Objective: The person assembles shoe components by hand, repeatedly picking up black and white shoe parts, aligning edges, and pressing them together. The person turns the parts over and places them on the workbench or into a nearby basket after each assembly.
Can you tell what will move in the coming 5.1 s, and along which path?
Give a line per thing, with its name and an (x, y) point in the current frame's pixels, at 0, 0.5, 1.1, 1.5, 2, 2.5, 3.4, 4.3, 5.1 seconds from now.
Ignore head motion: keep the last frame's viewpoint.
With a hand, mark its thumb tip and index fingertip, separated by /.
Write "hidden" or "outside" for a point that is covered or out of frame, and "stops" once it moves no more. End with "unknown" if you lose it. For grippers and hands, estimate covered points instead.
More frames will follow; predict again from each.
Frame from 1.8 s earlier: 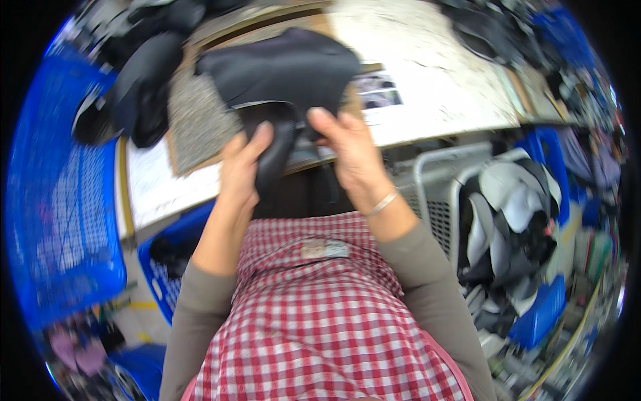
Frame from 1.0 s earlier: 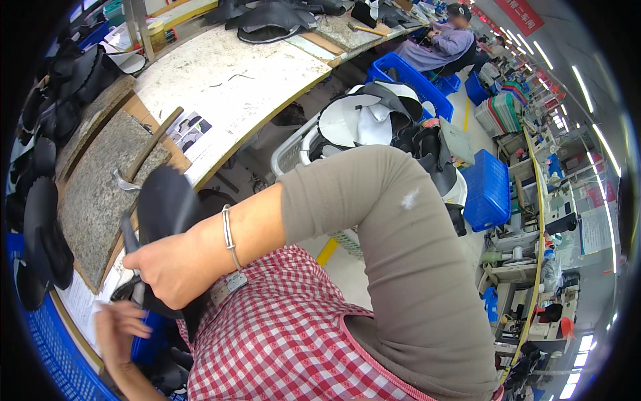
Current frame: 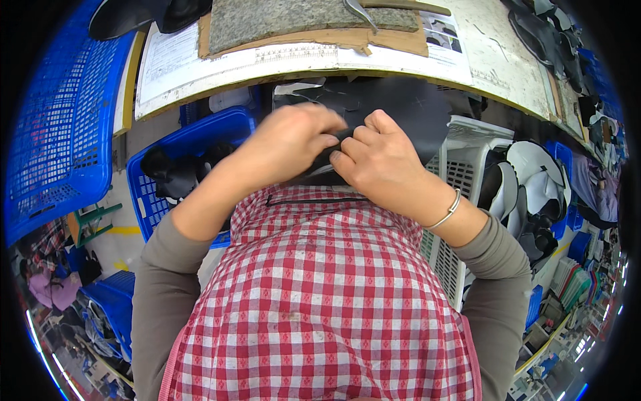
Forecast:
black leather shoe upper: (356, 115) (335, 149) (341, 143) (323, 152) (352, 158) (339, 158) (354, 154) (352, 169) (347, 150)
left hand: (327, 138)/(333, 123) (333, 156)/(345, 146) (330, 158)/(335, 151) (301, 130)/(310, 119) (315, 120)/(324, 129) (322, 129)/(327, 130) (328, 144)/(319, 131) (331, 145)/(336, 128) (320, 142)/(313, 132)
right hand: (353, 164)/(356, 165) (349, 161)/(365, 159) (344, 162)/(353, 159) (303, 147)/(312, 127) (374, 167)/(380, 159) (347, 169)/(348, 153) (362, 153)/(371, 140) (339, 166)/(355, 154) (355, 158)/(370, 145)

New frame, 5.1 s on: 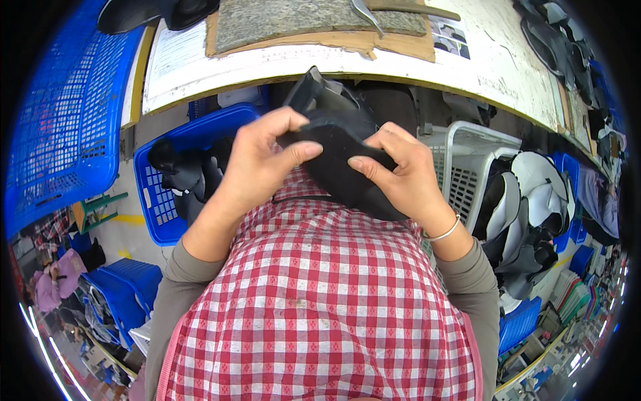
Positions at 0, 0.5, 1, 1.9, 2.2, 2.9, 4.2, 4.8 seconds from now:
black leather shoe upper: (346, 155) (327, 163) (332, 163) (345, 169) (338, 169) (356, 164) (344, 167) (345, 174)
left hand: (319, 147)/(312, 136) (305, 126)/(298, 119) (320, 141)/(304, 121) (329, 167)/(326, 148) (327, 170)/(321, 156) (338, 188)/(336, 176) (325, 156)/(313, 147) (326, 155)/(315, 144)
right hand: (354, 163)/(369, 151) (343, 163)/(342, 149) (326, 113)/(350, 127) (339, 144)/(368, 158) (331, 139)/(326, 150) (371, 104)/(354, 132) (350, 152)/(335, 140) (323, 171)/(326, 162)

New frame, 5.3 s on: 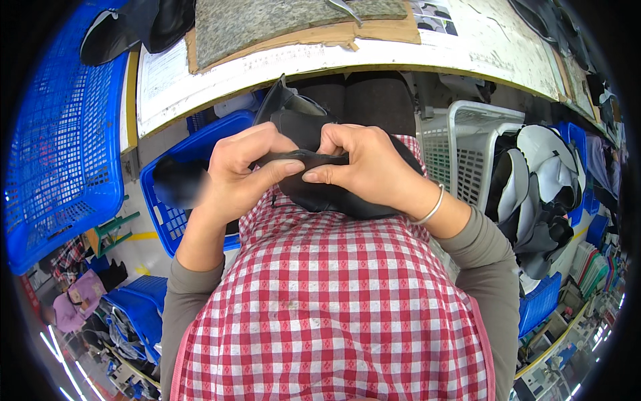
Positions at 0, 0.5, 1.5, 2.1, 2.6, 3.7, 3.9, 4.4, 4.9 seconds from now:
black leather shoe upper: (330, 170) (338, 172) (339, 166) (333, 166) (322, 155) (251, 196) (311, 159) (327, 139) (337, 123)
left hand: (302, 169)/(295, 157) (310, 179)/(303, 162) (328, 160)/(320, 149) (319, 155)/(318, 147) (293, 135)/(293, 132) (241, 76)/(255, 82) (179, 95)/(204, 64) (287, 167)/(291, 139) (291, 105)/(285, 85)
right hand: (310, 178)/(328, 164) (343, 160)/(332, 156) (343, 154)/(340, 147) (334, 159)/(337, 155) (348, 150)/(364, 150) (332, 147)/(320, 132) (407, 120)/(408, 112) (383, 164)/(373, 127) (375, 118)/(385, 86)

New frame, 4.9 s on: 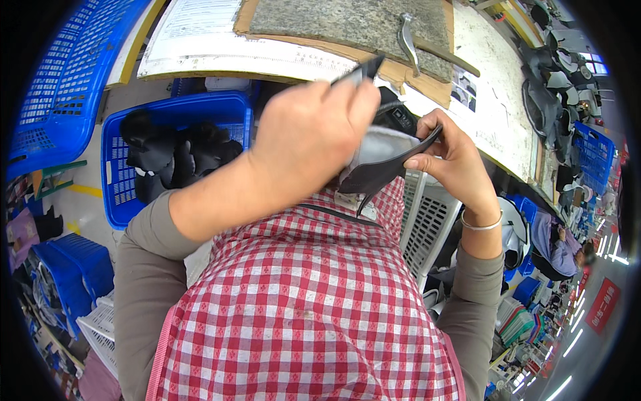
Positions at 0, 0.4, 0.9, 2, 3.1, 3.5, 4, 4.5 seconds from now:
black leather shoe upper: (373, 150) (359, 130) (377, 141) (357, 157) (339, 149) (360, 150) (360, 153) (356, 153)
left hand: (340, 116)/(349, 96) (339, 136)/(343, 97) (369, 138)/(370, 128) (342, 172)/(346, 162) (329, 178)/(328, 173) (340, 175)/(364, 149) (359, 164)/(368, 156) (338, 131)/(344, 124)
right hand: (402, 158)/(420, 135) (404, 162)/(418, 148) (405, 144)/(416, 141) (396, 202)/(398, 176) (391, 194)/(388, 182) (360, 183)/(363, 172) (364, 186)/(361, 184) (323, 188)/(326, 186)

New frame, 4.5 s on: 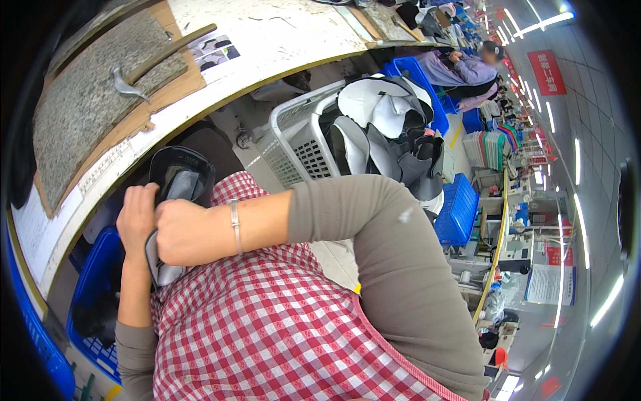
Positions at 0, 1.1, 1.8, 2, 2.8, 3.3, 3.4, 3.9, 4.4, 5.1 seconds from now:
black leather shoe upper: (178, 200) (174, 213) (175, 220) (174, 223) (182, 220) (174, 219) (167, 226) (172, 223) (172, 226) (172, 231)
left hand: (155, 200)/(152, 192) (161, 211)/(165, 194) (168, 211)/(169, 200) (170, 211)/(172, 199) (162, 222)/(159, 216) (159, 239)/(158, 225) (166, 235)/(167, 222) (180, 221)/(178, 209) (176, 216)/(173, 208) (164, 202)/(167, 205)
right hand: (182, 251)/(183, 246) (188, 210)/(179, 198) (188, 206)/(183, 187) (188, 205)/(184, 185) (172, 220)/(166, 193) (173, 214)/(162, 181) (175, 210)/(162, 183) (181, 201)/(176, 172) (181, 204)/(179, 178) (183, 214)/(178, 189)

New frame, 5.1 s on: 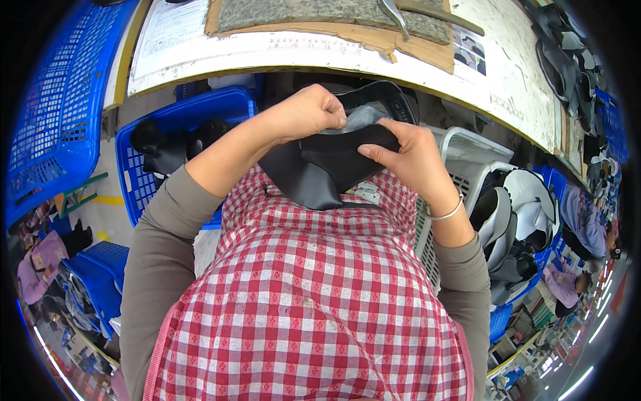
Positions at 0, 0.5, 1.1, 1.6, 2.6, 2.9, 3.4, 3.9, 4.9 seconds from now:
black leather shoe upper: (330, 152) (334, 153) (341, 151) (344, 153) (346, 160) (342, 157) (322, 152) (323, 151) (341, 160)
left hand: (343, 124)/(342, 127) (346, 155)/(347, 148) (350, 152)/(350, 140) (353, 155)/(358, 142) (363, 155)/(362, 138) (363, 144)/(367, 133) (354, 117)/(350, 122) (343, 112)/(350, 116) (359, 135)/(352, 125)
right hand: (360, 152)/(369, 128) (364, 147)/(371, 122) (368, 147)/(376, 125) (388, 139)/(392, 134) (387, 131)/(399, 137) (383, 132)/(398, 118) (347, 147)/(370, 123) (347, 143)/(370, 128) (374, 133)/(375, 127)

